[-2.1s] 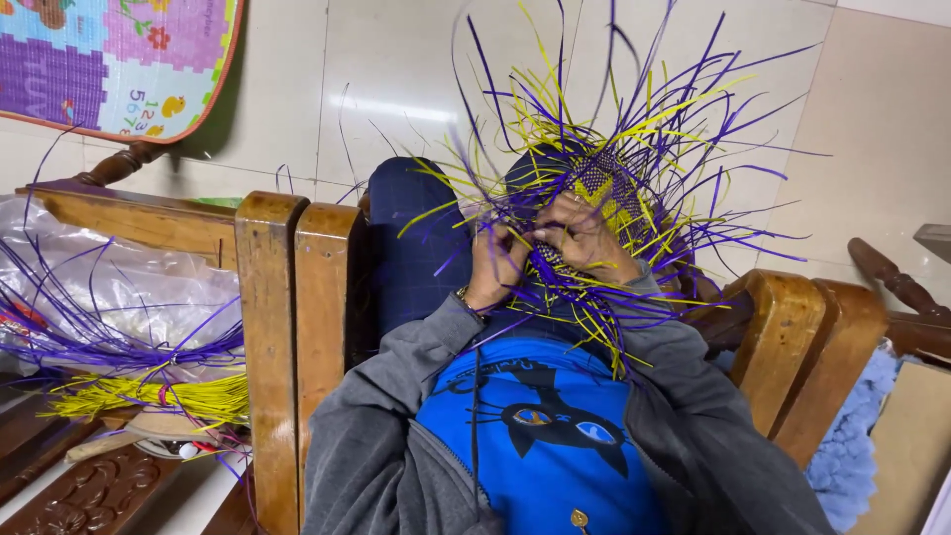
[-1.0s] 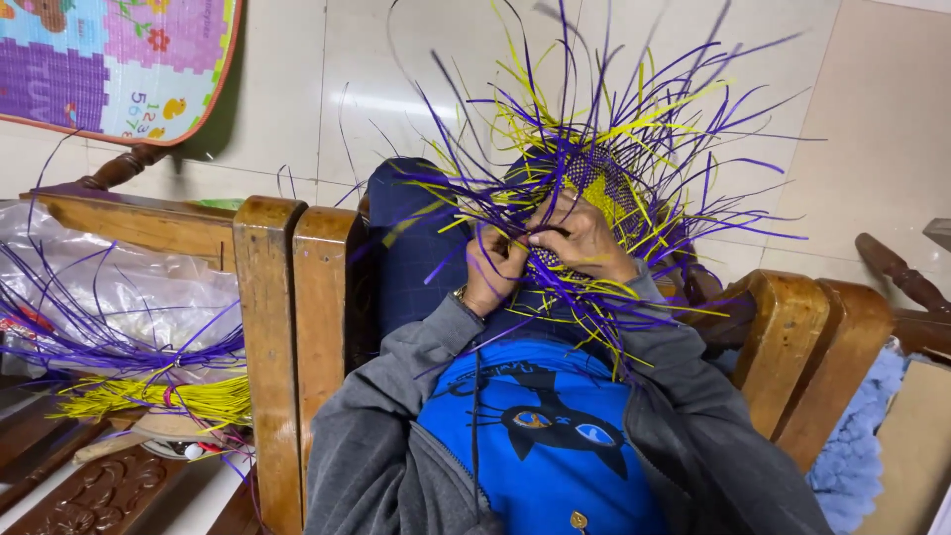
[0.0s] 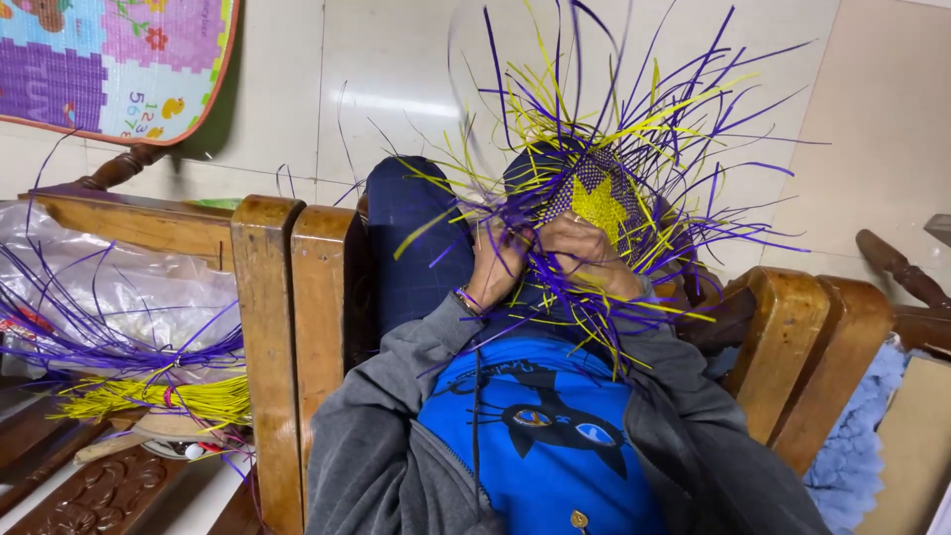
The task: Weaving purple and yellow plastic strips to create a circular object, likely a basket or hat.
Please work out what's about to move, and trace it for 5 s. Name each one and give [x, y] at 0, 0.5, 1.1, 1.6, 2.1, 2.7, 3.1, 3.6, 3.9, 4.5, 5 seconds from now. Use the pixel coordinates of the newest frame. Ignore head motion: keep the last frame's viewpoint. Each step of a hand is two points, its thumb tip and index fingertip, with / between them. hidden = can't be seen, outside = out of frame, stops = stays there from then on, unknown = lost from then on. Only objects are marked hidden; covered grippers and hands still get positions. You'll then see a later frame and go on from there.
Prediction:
left hand: [529, 228]/[529, 233] [538, 219]/[535, 229] [534, 224]/[530, 234] [546, 220]/[547, 226] [549, 218]/[548, 222] [541, 231]/[541, 227] [540, 226]/[540, 228] [539, 228]/[537, 227] [543, 236]/[541, 236] [543, 231]/[539, 231] [544, 228]/[542, 237]
right hand: [550, 258]/[535, 254] [547, 260]/[537, 251] [536, 250]/[535, 251] [550, 247]/[538, 238] [542, 250]/[534, 251] [548, 217]/[551, 222] [551, 213]/[551, 219] [540, 225]/[541, 228] [539, 231]/[537, 230] [540, 229]/[539, 229] [554, 252]/[552, 254]

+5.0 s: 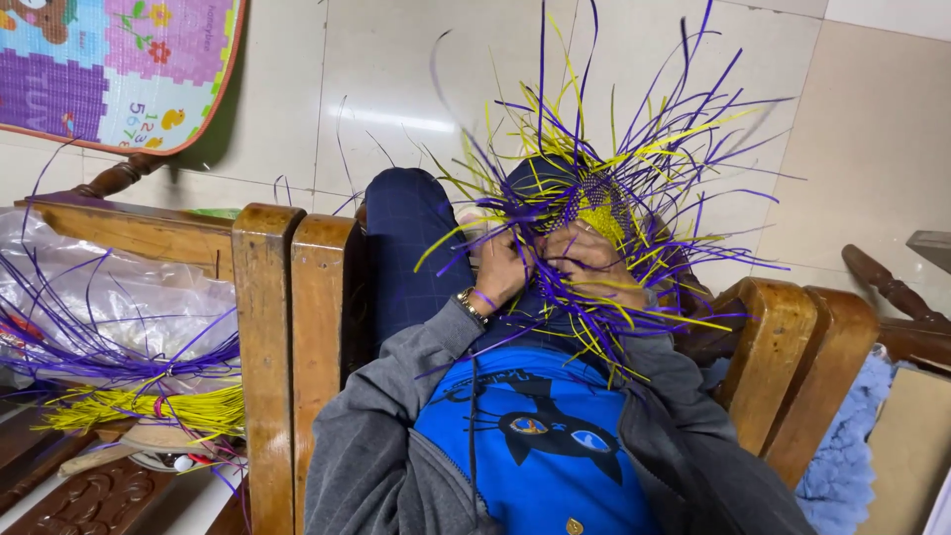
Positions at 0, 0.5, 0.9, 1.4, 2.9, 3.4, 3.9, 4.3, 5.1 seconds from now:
purple and yellow woven piece: [585, 227] [589, 225] [591, 225] [589, 226] [584, 229] [588, 229] [589, 232] [573, 221] [417, 195]
left hand: [538, 237]/[535, 247] [531, 243]/[527, 252] [539, 236]/[539, 238] [541, 236]/[541, 231] [540, 240]/[530, 241] [550, 244]/[547, 233] [536, 236]/[539, 237] [541, 229]/[537, 228] [394, 204]/[391, 200]
right hand: [547, 260]/[545, 262] [539, 227]/[537, 235] [543, 225]/[541, 230] [543, 222]/[531, 217] [546, 239]/[545, 238] [553, 243]/[551, 243] [544, 264]/[555, 271] [542, 278]/[539, 276] [433, 335]/[437, 326]

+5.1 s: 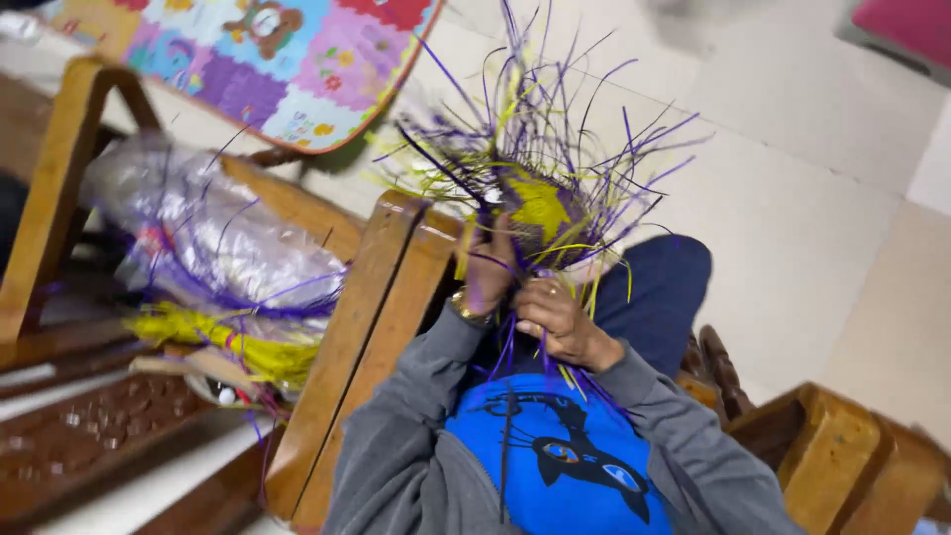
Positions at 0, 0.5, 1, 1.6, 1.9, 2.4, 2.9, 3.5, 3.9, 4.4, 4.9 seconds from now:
purple and yellow woven piece: [535, 211] [597, 198] [598, 205] [595, 211] [595, 220] [599, 243] [572, 283] [558, 282] stops
left hand: [510, 215]/[505, 215] [585, 222]/[582, 217] [595, 245]/[593, 234] [591, 238]/[586, 229] [587, 234]/[584, 236] [600, 242]/[599, 247] [556, 275]/[556, 273] [565, 289]/[565, 283] [551, 289]/[547, 282] [550, 294]/[546, 279] [542, 285]/[543, 289]
right hand: [515, 323]/[517, 321] [546, 346]/[539, 336] [613, 227]/[624, 239] [599, 225]/[614, 194] [594, 222]/[599, 196] [615, 233]/[625, 215] [570, 276]/[567, 259] [529, 230]/[548, 213] [568, 269]/[580, 259] [556, 277]/[550, 268] [550, 279]/[544, 269]

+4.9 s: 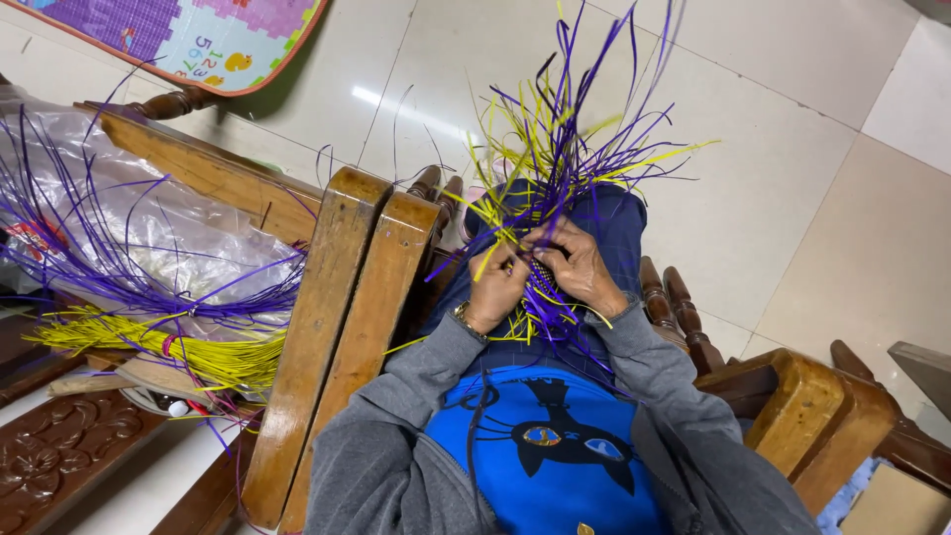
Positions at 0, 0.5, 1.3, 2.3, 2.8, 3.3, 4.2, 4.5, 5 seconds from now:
left hand: [524, 253]/[525, 257] [538, 233]/[526, 235] [502, 257]/[505, 256] [512, 256]/[514, 252] [505, 251]/[512, 252] [514, 251]/[519, 246] [521, 246]/[531, 251] [522, 251]/[528, 251] [517, 246]/[524, 241]
right hand: [535, 249]/[527, 238] [447, 296]/[446, 298] [525, 230]/[521, 229] [515, 227]/[517, 228] [530, 266]/[522, 259] [521, 242]/[520, 241] [542, 255]/[534, 256] [535, 241]/[530, 244] [537, 243]/[537, 245]

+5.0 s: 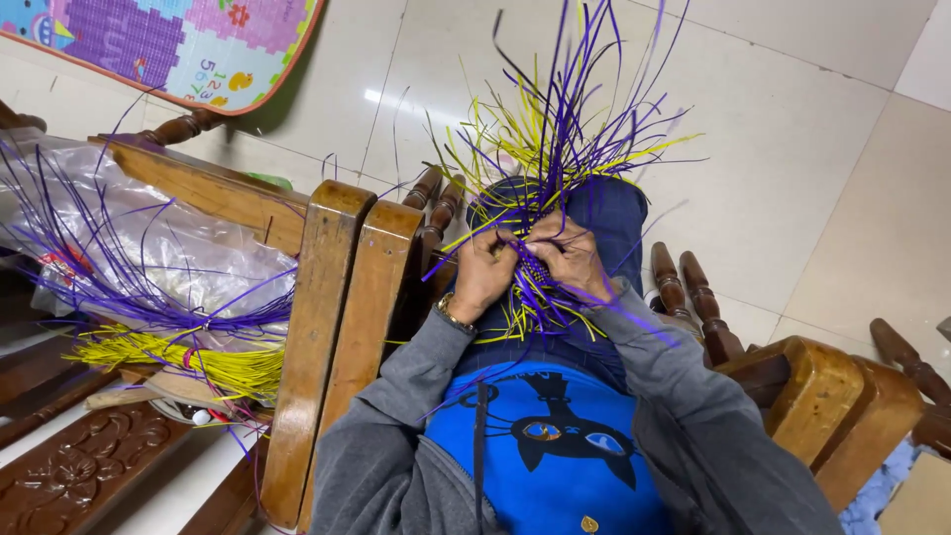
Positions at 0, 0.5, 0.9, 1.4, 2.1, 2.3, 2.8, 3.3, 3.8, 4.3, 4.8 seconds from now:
left hand: [513, 245]/[520, 239] [519, 245]/[528, 240] [519, 243]/[529, 238] [524, 243]/[529, 236] [519, 245]/[527, 230] [518, 237]/[525, 234] [516, 236]/[521, 234] [522, 280]/[527, 259] [512, 264]/[515, 262] [510, 273]/[517, 258] [501, 269]/[507, 263]
right hand: [528, 243]/[529, 245] [546, 245]/[540, 241] [519, 233]/[518, 234] [544, 262]/[522, 238] [539, 234]/[535, 234] [528, 254]/[524, 253] [521, 236]/[526, 232] [528, 277]/[522, 262] [509, 287]/[512, 275] [507, 276]/[506, 271] [522, 291]/[522, 262]

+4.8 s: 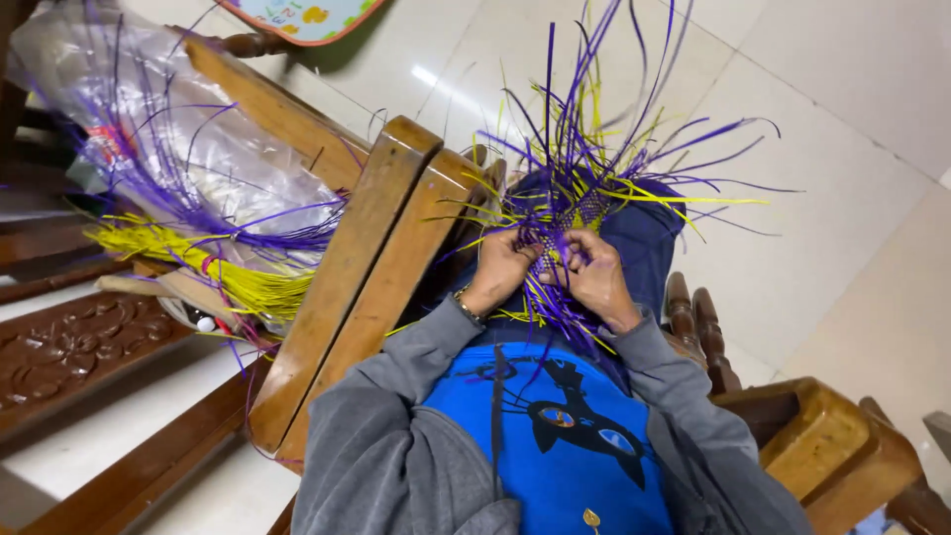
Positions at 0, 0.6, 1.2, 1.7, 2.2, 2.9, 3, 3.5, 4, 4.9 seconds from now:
left hand: [535, 247]/[543, 242] [543, 254]/[552, 252] [543, 252]/[555, 236] [554, 248]/[544, 252] [521, 252]/[527, 255] [523, 260]/[532, 258] [521, 261]/[529, 261] [516, 266]/[528, 257] [529, 262]/[533, 262] [528, 253]/[533, 257]
right hand: [552, 271]/[559, 243] [540, 310]/[540, 314] [555, 249]/[549, 246] [491, 295]/[483, 284] [527, 246]/[525, 238] [538, 266]/[536, 264] [537, 268]/[532, 265] [544, 265]/[540, 266] [542, 265]/[537, 270] [552, 253]/[548, 254]

